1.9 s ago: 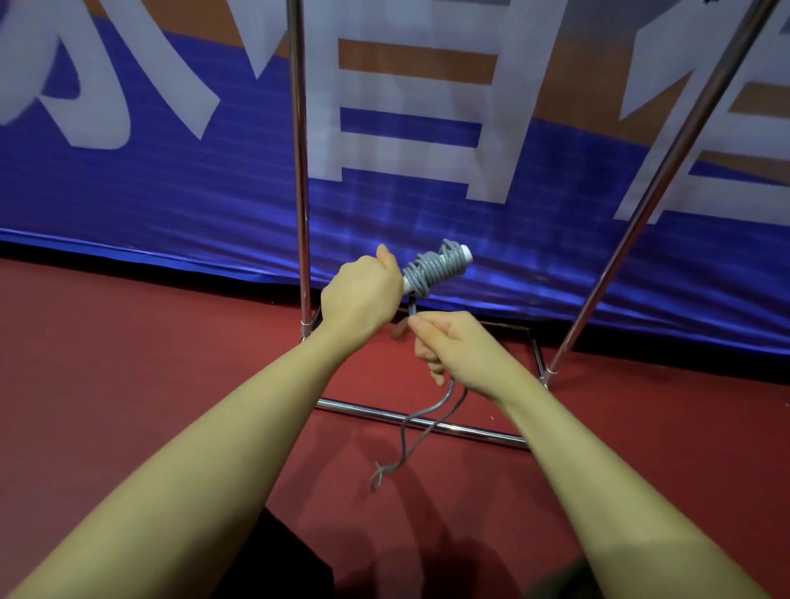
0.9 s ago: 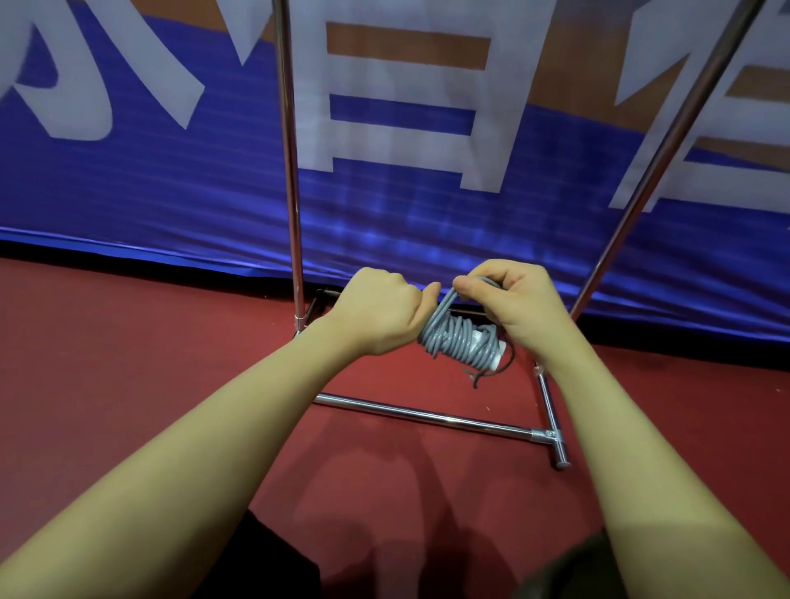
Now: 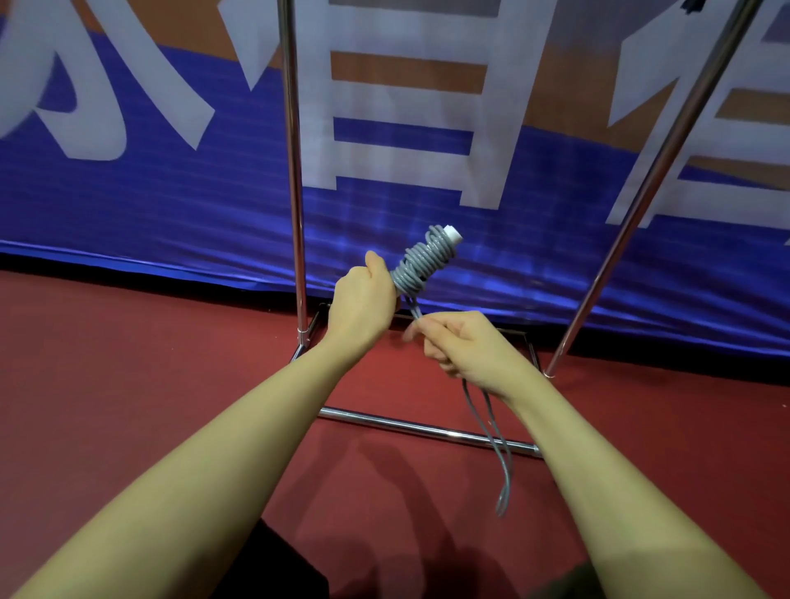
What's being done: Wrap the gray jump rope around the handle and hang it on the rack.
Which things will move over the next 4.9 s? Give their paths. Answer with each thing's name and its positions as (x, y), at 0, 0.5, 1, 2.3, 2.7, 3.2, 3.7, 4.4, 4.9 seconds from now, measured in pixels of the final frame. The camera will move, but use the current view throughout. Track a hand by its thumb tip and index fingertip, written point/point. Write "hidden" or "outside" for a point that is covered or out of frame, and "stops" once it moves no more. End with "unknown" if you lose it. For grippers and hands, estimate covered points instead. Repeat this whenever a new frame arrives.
gray jump rope with white handles: (413, 268) (407, 305) (430, 336) (407, 287) (407, 339) (429, 345) (425, 340) (450, 277) (441, 265)
left hand: (379, 279)/(372, 270) (367, 277)/(355, 290) (417, 293)/(402, 314) (360, 261)/(357, 267) (397, 291)/(384, 295) (416, 291)/(409, 282) (410, 274)/(414, 269) (452, 290)/(446, 266) (422, 268)/(428, 242)
right hand: (417, 318)/(404, 342) (392, 344)/(389, 365) (440, 301)/(443, 309) (386, 344)/(382, 359) (411, 337)/(418, 342) (426, 322)/(440, 325) (421, 321)/(418, 330) (463, 279)/(450, 275) (460, 296)/(450, 272)

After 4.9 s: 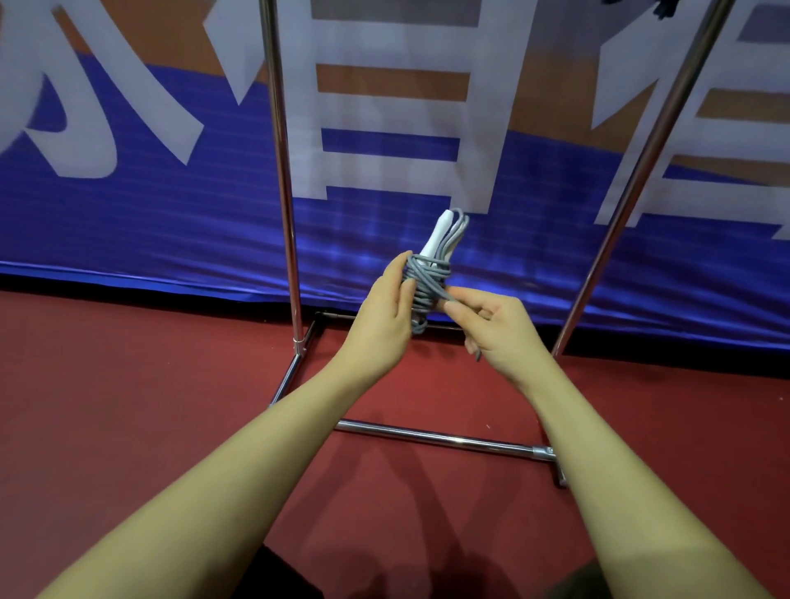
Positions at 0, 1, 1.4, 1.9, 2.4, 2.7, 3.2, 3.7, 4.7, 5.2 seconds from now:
gray jump rope with white handles: (428, 273) (441, 290) (441, 273) (444, 286) (442, 285) (444, 295) (448, 281) (452, 285) (437, 276) (452, 285)
left hand: (409, 276)/(415, 251) (458, 300)/(436, 291) (443, 280)/(446, 261) (464, 293)/(430, 283) (439, 274)/(437, 291) (449, 266)/(457, 296) (462, 299)/(440, 248) (468, 287)/(478, 231) (437, 258)/(447, 248) (478, 297)/(445, 289)
right hand: (448, 303)/(438, 279) (468, 283)/(458, 264) (467, 284)/(458, 259) (477, 283)/(460, 258) (466, 281)/(459, 254) (474, 281)/(468, 255) (480, 277)/(473, 254) (477, 282)/(469, 254) (473, 272)/(476, 276) (494, 264)/(498, 270)

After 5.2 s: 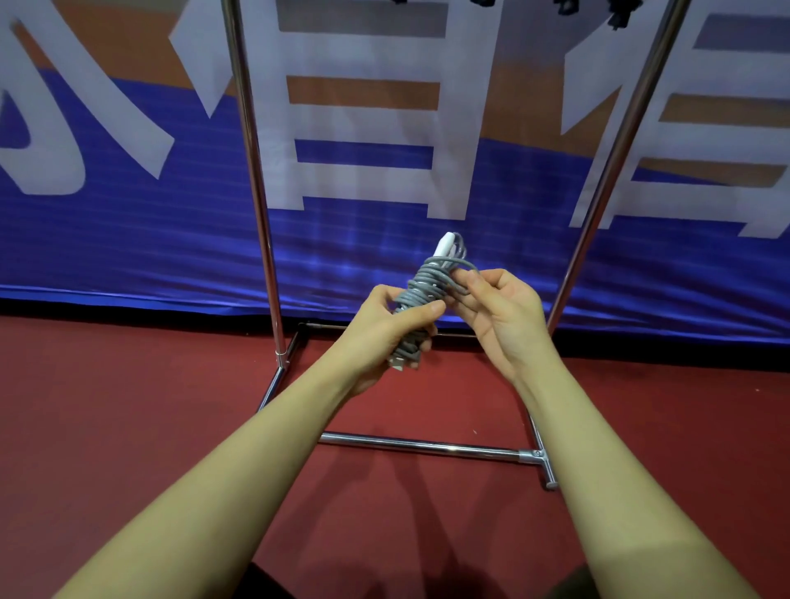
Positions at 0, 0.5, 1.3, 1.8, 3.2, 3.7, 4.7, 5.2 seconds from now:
gray jump rope with white handles: (423, 295) (418, 283) (414, 295) (402, 320) (391, 333) (407, 335) (417, 335) (425, 337)
left hand: (449, 306)/(417, 299) (414, 279)/(409, 282) (384, 273)/(399, 304) (418, 256)/(436, 315) (407, 289)/(394, 333) (414, 289)/(403, 327) (438, 284)/(427, 323) (447, 285)/(440, 323)
right hand: (464, 273)/(468, 279) (451, 279)/(465, 282) (440, 287)/(451, 290) (438, 293)/(450, 295) (432, 295)/(423, 282) (439, 296)/(435, 288) (452, 285)/(441, 269) (456, 270)/(450, 266)

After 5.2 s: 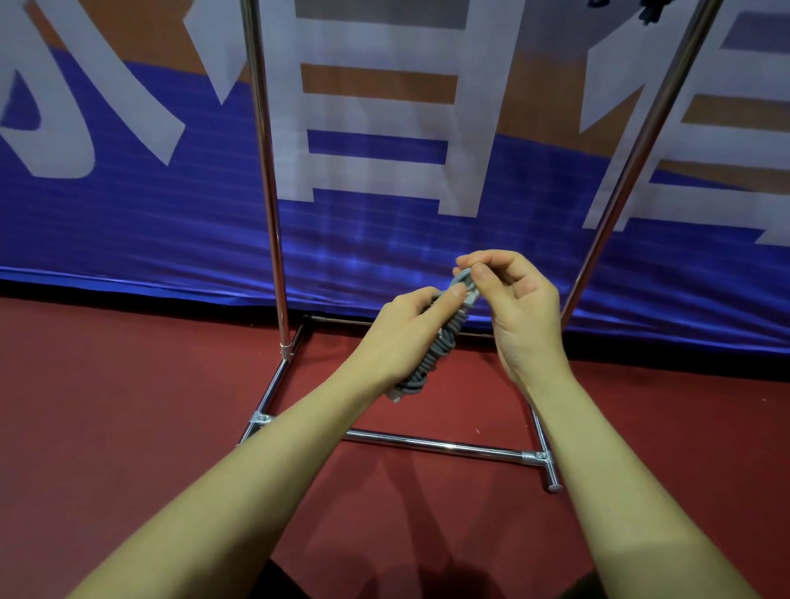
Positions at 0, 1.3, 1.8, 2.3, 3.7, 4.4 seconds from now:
gray jump rope with white handles: (438, 336) (434, 330) (415, 305) (407, 311) (408, 328) (405, 320)
left hand: (464, 284)/(455, 322) (464, 278)/(448, 320) (456, 289)/(413, 308) (445, 305)/(400, 307) (436, 337)/(411, 313) (430, 324)/(396, 318)
right hand: (472, 269)/(467, 264) (470, 269)/(469, 254) (461, 288)/(459, 270) (449, 307)/(450, 294) (448, 288)/(446, 292) (441, 298)/(442, 297)

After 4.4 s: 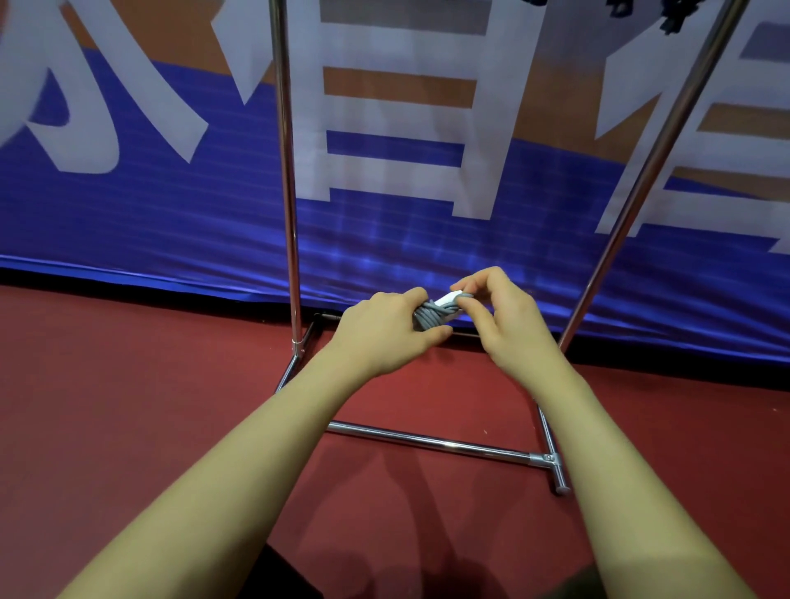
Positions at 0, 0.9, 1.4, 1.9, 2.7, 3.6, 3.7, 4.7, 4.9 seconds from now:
gray jump rope with white handles: (425, 317) (437, 323) (432, 326) (426, 325) (433, 341) (524, 295) (578, 255) outside outside
left hand: (449, 322)/(415, 315) (459, 337)/(426, 326) (465, 337)/(444, 328) (453, 327)/(434, 336) (449, 358)/(428, 357) (569, 309)/(518, 285) (640, 268)/(583, 248) outside outside
right hand: (461, 296)/(463, 296) (479, 269)/(478, 273) (466, 276)/(464, 276) (453, 287)/(450, 296) (447, 290)/(449, 297) (586, 211)/(586, 201) (659, 162)/(665, 145) outside unknown

